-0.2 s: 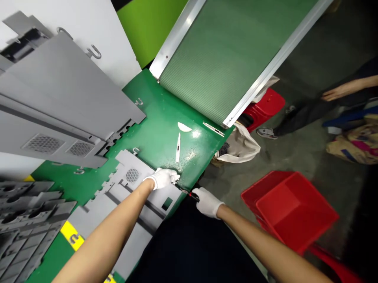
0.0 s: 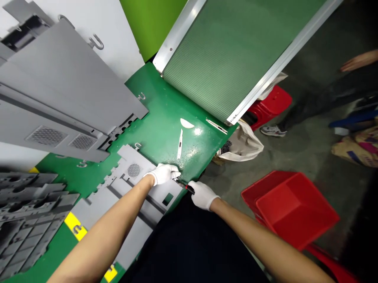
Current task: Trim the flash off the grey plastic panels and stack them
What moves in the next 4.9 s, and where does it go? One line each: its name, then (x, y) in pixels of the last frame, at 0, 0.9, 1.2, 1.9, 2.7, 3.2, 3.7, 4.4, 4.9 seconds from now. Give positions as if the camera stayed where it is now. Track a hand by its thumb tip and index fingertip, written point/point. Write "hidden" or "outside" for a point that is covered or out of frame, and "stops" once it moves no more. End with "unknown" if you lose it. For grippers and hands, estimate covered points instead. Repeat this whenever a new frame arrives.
red and black cutting pliers: (187, 186) (184, 183) (184, 184) (185, 184) (191, 180) (152, 159) (151, 159) (150, 157) (148, 157)
grey plastic panel: (130, 208) (132, 202) (132, 202) (134, 199) (138, 194) (136, 203) (134, 203) (134, 202) (131, 200)
left hand: (180, 174)/(176, 178) (182, 173)/(174, 177) (182, 175)/(177, 179) (185, 170)/(178, 175) (144, 136)/(141, 144) (149, 145)/(148, 152) (149, 145)/(148, 152) (151, 146)/(148, 152) (143, 144)/(145, 148)
right hand: (196, 194)/(191, 191) (186, 189)/(189, 188) (186, 188)/(189, 188) (187, 187)/(190, 189) (188, 182)/(192, 187) (147, 162)/(157, 165) (147, 162)/(157, 166) (145, 159)/(156, 164) (145, 157)/(155, 164)

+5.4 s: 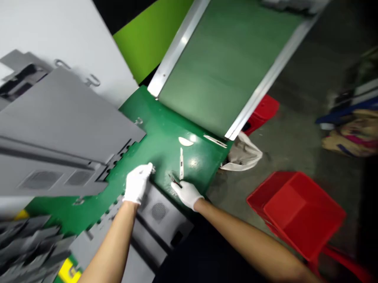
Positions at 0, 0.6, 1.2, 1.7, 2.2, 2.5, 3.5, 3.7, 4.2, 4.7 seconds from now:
red and black cutting pliers: (175, 181) (213, 198) (202, 195) (204, 203) (200, 205) (201, 206) (198, 203) (198, 202) (199, 204) (201, 205)
grey plastic panel: (139, 240) (144, 214) (144, 224) (143, 232) (147, 228) stops
left hand: (152, 166)/(153, 171) (167, 225)/(168, 210) unknown
right hand: (171, 183)/(176, 192) (213, 202)/(213, 213) (202, 197)/(203, 207) (203, 207)/(209, 213) (199, 208)/(205, 210) (199, 208)/(205, 210) (195, 205)/(203, 207) (195, 205)/(203, 206) (195, 207)/(202, 209) (198, 206)/(206, 206)

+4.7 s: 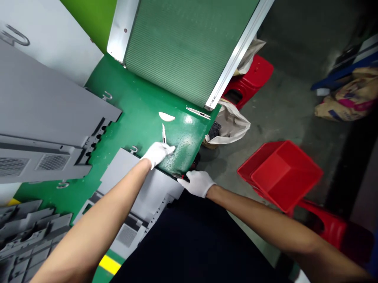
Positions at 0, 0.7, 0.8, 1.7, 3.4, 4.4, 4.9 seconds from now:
red and black cutting pliers: (183, 178) (189, 172) (177, 168) (139, 157) (140, 155) (186, 154) (172, 137)
grey plastic panel: (131, 200) (136, 199) (133, 204) (129, 200) hidden (139, 190) (126, 215)
left hand: (176, 149)/(171, 155) (143, 130)/(140, 134) (138, 138)/(135, 146) (134, 145)/(133, 151) unknown
right hand: (179, 178)/(189, 179) (186, 173)/(190, 179) (172, 170)/(178, 175) (133, 160)/(147, 163) (134, 157)/(148, 161) (181, 156)/(187, 160) (162, 140)/(171, 136)

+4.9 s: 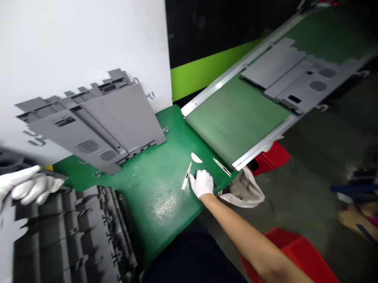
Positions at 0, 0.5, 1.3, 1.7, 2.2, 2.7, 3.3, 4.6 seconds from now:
red and black cutting pliers: (198, 176) (194, 183) (186, 198) stops
grey plastic panel: (134, 232) outside outside outside outside outside outside outside
silver utility knife: (187, 176) (174, 186) (38, 208) (42, 209) (42, 207) (43, 210) (48, 209) outside
right hand: (190, 174)/(196, 175) (170, 184)/(169, 179) outside/(56, 210) outside/(57, 204) outside/(65, 201) outside/(65, 203) (3, 236)/(68, 202) outside

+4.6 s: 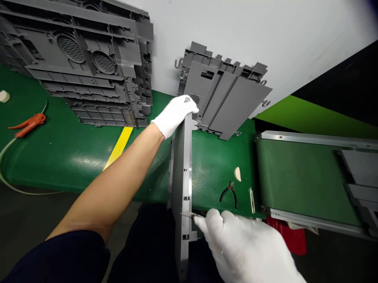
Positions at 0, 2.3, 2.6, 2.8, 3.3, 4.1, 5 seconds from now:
grey plastic panel: (182, 189) (251, 168) (209, 188) (192, 188) (188, 186) (185, 184) (187, 182)
silver utility knife: (193, 215) (326, 191) (221, 143) (208, 155) (226, 214) (198, 232) (204, 238)
right hand: (205, 221)/(218, 234) (315, 193)/(297, 220) (199, 160)/(219, 171) (187, 174)/(199, 178) (224, 233)/(220, 217) (212, 236)/(228, 249) (215, 250)/(227, 252)

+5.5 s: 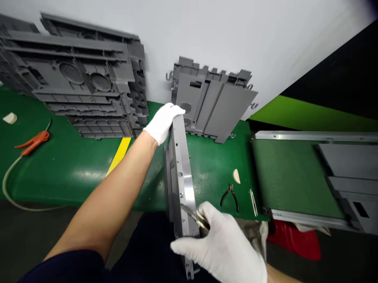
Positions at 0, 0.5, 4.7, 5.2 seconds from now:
red and black cutting pliers: (230, 196) (230, 196) (227, 184) (228, 195)
silver utility knife: (195, 217) (176, 120) (255, 189) (255, 189)
left hand: (185, 111)/(177, 114) (174, 97)/(169, 107) unknown
right hand: (184, 226)/(206, 228) (177, 112)/(188, 128) (223, 191)/(233, 186) (230, 202)/(230, 198)

